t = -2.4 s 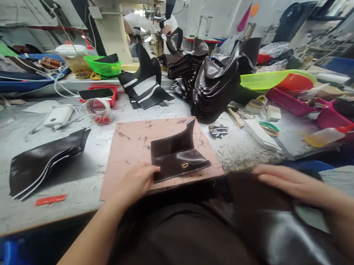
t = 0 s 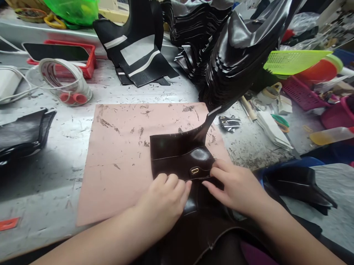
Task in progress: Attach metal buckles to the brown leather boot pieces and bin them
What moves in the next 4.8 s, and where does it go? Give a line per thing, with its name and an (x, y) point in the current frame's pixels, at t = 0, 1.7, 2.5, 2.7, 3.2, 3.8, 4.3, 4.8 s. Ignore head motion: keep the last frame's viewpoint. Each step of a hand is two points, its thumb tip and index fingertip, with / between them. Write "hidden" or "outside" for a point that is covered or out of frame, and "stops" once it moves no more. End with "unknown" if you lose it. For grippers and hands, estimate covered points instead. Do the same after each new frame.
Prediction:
small brown leather boot piece: (180, 155) (201, 146) (244, 150) (277, 153) hidden (180, 130) (182, 130) (176, 131)
large brown leather boot panel: (196, 225) (204, 201) (225, 216) (237, 225) (279, 254) (176, 200) (178, 204) (174, 203)
white reinforcement strip: hidden hidden (275, 116) (279, 115) (291, 227) (184, 155) (180, 161) (161, 169)
left hand: (180, 198)/(190, 183) (173, 187)/(197, 184) unknown
right hand: (206, 180)/(213, 182) (229, 173)/(222, 166) (284, 124)/(281, 123) (279, 126)/(278, 123) (246, 167)/(237, 167) (197, 147)/(194, 141) (186, 158)/(181, 159) (160, 160)/(149, 157)

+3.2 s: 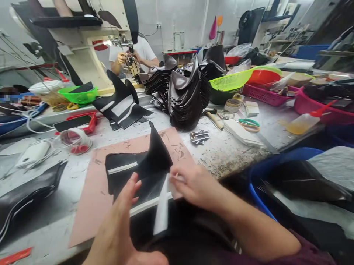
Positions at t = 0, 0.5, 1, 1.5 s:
large brown leather boot panel: (152, 221) (147, 215) stops
white reinforcement strip: (163, 205) (149, 175) (144, 180) (136, 188)
left hand: (159, 239)/(132, 181) (139, 181)/(136, 170) (136, 181)/(136, 167) (123, 196)/(131, 191)
right hand: (174, 175)/(173, 177) (166, 167)/(164, 162) (155, 178)/(152, 179) (137, 183)/(131, 183)

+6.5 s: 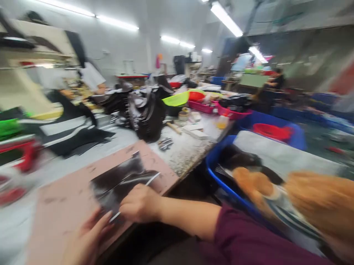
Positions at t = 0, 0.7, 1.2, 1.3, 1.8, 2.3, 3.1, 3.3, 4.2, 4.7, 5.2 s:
small brown leather boot piece: (122, 184) (122, 196) (123, 197) (122, 197) (121, 197) (121, 198) (124, 198) (134, 186) (123, 184) (127, 186) (127, 186)
metal buckle on leather tab: hidden hidden hidden hidden hidden hidden hidden hidden (169, 149) (153, 184) (152, 192)
left hand: (115, 212)/(113, 208) (116, 232)/(117, 220) (115, 234)/(114, 224) (114, 236)/(114, 222) (114, 240)/(114, 230) (114, 240)/(113, 232) (93, 243)/(98, 215) (128, 207)/(134, 190) (152, 205)/(144, 188) (155, 186)/(157, 189) (153, 196)/(158, 202)
right hand: (121, 215)/(124, 214) (122, 230)/(121, 239) (124, 232)/(119, 240) (121, 234)/(117, 241) (121, 233)/(116, 247) (122, 234)/(116, 244) (190, 183)/(191, 185) (164, 175)/(165, 176) (174, 148)/(172, 149) (157, 180)/(153, 180) (155, 187)/(152, 193)

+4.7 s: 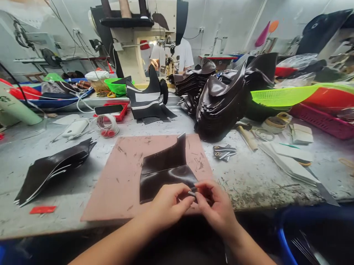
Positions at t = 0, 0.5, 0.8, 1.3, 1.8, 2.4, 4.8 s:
small brown leather boot piece: (166, 171) (166, 171) (166, 171) (166, 171) (169, 165) (169, 164) (159, 189)
metal buckle on leather tab: (192, 192) (188, 198) (190, 200) (196, 225) (186, 185) (188, 187) (183, 191)
left hand: (193, 197)/(194, 200) (186, 203)/(189, 214) (194, 206)/(195, 213) (184, 220)/(186, 221) (183, 184)/(180, 187) (183, 184)/(181, 187) (150, 213)/(150, 212)
right hand: (199, 192)/(195, 190) (194, 199)/(187, 202) (191, 199)/(188, 202) (204, 240)/(199, 233) (221, 174)/(219, 174) (210, 196)/(195, 190) unknown

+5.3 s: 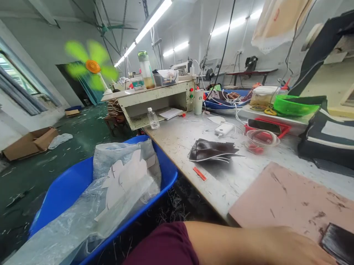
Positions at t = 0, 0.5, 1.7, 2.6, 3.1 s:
small brown leather boot piece: (340, 243) outside outside outside outside
left hand: outside (312, 247)/(339, 264) outside outside outside

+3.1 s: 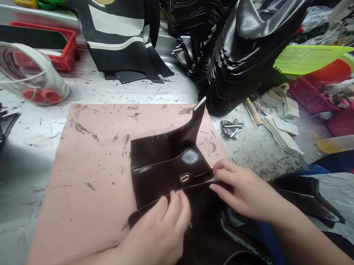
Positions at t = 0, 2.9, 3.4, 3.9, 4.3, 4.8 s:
small brown leather boot piece: (166, 168) hidden hidden (157, 168) (173, 178) (164, 150)
large brown leather boot panel: (202, 225) hidden hidden (185, 222) outside (170, 240)
white reinforcement strip: hidden (275, 120) (276, 119) (283, 132) (217, 261) (168, 179)
right hand: (215, 184)/(220, 189) (279, 129)/(281, 128) (281, 129)/(284, 129) (293, 146)/(287, 145) (238, 244)/(215, 246) (193, 164)/(191, 154)

